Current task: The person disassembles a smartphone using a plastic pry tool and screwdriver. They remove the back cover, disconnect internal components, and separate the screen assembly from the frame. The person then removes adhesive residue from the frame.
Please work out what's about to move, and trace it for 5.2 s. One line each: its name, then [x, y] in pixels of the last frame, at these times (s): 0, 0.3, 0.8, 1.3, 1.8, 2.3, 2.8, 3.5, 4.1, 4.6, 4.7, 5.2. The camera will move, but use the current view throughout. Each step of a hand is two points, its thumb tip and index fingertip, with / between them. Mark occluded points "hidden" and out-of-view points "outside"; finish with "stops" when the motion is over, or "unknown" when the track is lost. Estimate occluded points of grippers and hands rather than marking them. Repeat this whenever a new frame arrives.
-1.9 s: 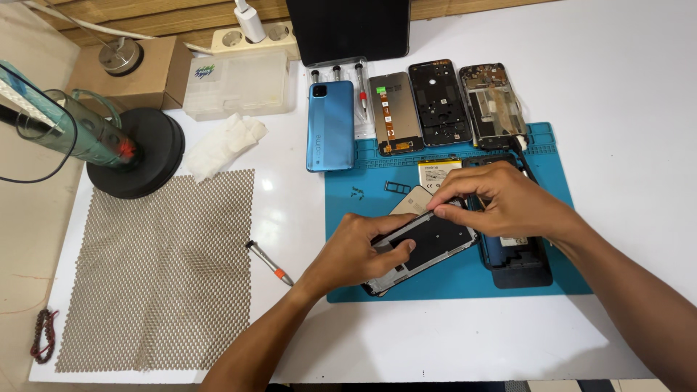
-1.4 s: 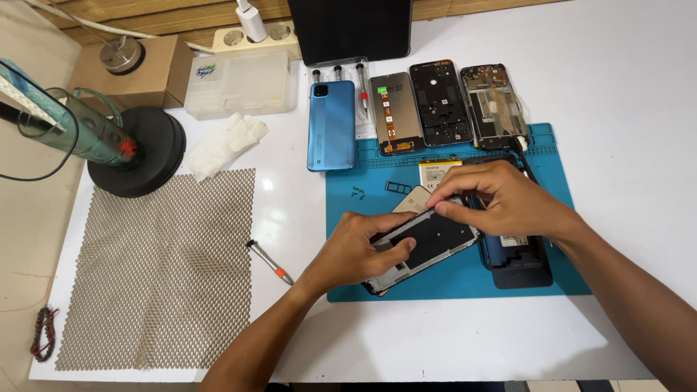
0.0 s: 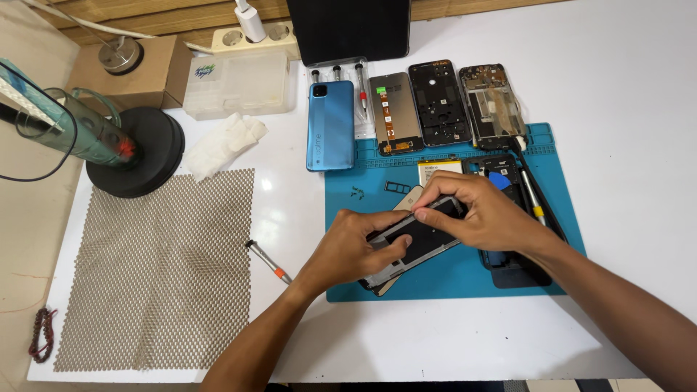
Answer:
silver and black phone frame: [415, 243] [412, 243] [410, 242] [412, 244] [412, 247] [413, 245] [413, 247] [403, 214] [389, 215] [394, 217] [393, 217] [399, 222]
left hand: [406, 244]/[414, 220] [404, 245]/[413, 223] [403, 244]/[409, 228] [407, 243]/[409, 227] [409, 245]/[411, 227] [407, 244]/[410, 225] [406, 248]/[412, 237] [375, 199]/[375, 183] [405, 222]/[406, 214] [408, 221]/[410, 212] [406, 221]/[410, 212] [413, 228]/[415, 222]
right hand: [418, 220]/[418, 217] [410, 233]/[426, 221] [410, 230]/[420, 223] [410, 225]/[424, 216] [414, 227]/[422, 218] [419, 219]/[421, 215] [404, 237]/[432, 222] [437, 201]/[422, 183] [418, 201]/[438, 220] [430, 197]/[417, 189] [428, 210]/[415, 193] [421, 199]/[420, 196]

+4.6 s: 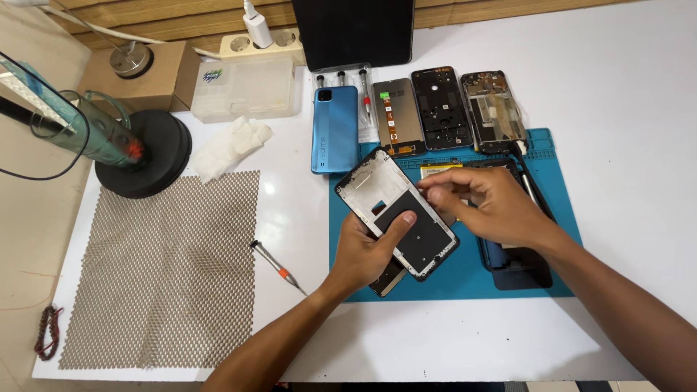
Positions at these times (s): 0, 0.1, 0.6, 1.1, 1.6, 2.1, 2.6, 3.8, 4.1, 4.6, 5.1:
silver and black phone frame: [396, 215] [396, 215] [402, 220] [402, 216] [402, 217] [401, 218] [408, 222] [413, 227] [411, 226] [419, 235] [417, 231]
left hand: [411, 218]/[412, 211] [409, 219]/[412, 211] [416, 225]/[418, 220] [418, 220]/[420, 214] [416, 220]/[419, 214] [416, 222]/[419, 216] [422, 228]/[424, 223] [427, 234]/[428, 226] [426, 231]/[427, 227] [432, 242]/[436, 233] [431, 238]/[433, 231]
right hand: [432, 195]/[419, 187] [430, 208]/[417, 191] [424, 197]/[423, 195] [430, 201]/[425, 194] [430, 201]/[423, 195] [432, 203]/[422, 192] [435, 179]/[429, 201] [432, 196]/[434, 198] [436, 187]/[425, 174] [440, 210]/[424, 192] [432, 193]/[427, 185]

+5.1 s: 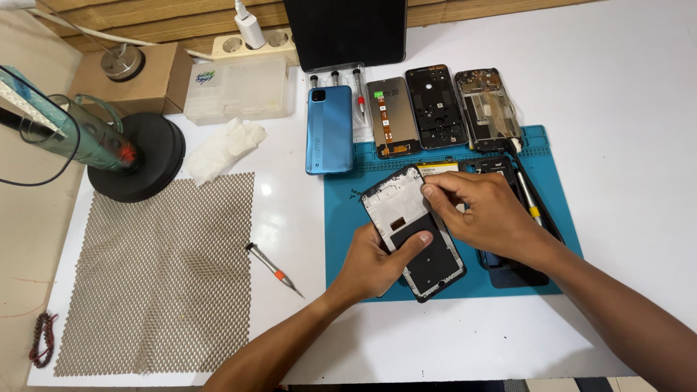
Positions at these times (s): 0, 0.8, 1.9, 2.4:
right hand: [428, 195]/[422, 187] [432, 181]/[419, 192] stops

